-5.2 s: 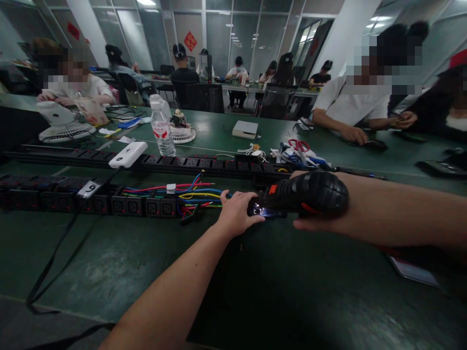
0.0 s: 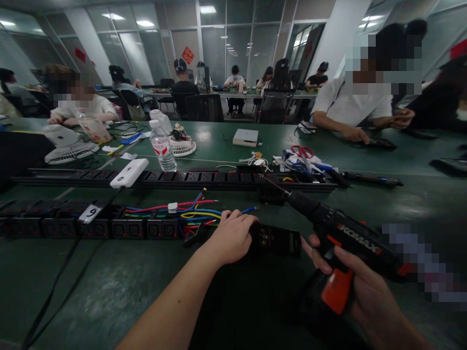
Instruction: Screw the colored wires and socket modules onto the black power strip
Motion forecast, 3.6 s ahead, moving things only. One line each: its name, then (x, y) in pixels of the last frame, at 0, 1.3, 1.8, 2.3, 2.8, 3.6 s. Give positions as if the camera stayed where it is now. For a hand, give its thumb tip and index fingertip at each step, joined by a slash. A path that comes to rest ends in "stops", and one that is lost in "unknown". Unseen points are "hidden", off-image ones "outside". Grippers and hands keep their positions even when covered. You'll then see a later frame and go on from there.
black and orange cordless drill: (347, 238) (341, 236) (337, 230) (346, 233) (340, 228) (334, 222)
black terminal end module: (276, 240) (276, 238) (276, 234) (275, 230) (275, 228) (273, 227)
left hand: (249, 233)/(258, 224) (250, 227)/(255, 225) (250, 224)/(257, 220) (252, 225)/(258, 217) (251, 222)/(253, 215) (249, 220)/(245, 217)
right hand: (328, 245)/(314, 241) (324, 242)/(311, 237) (322, 236)/(311, 230) (329, 239)/(319, 232) (326, 236)/(317, 227) (318, 227)/(308, 223)

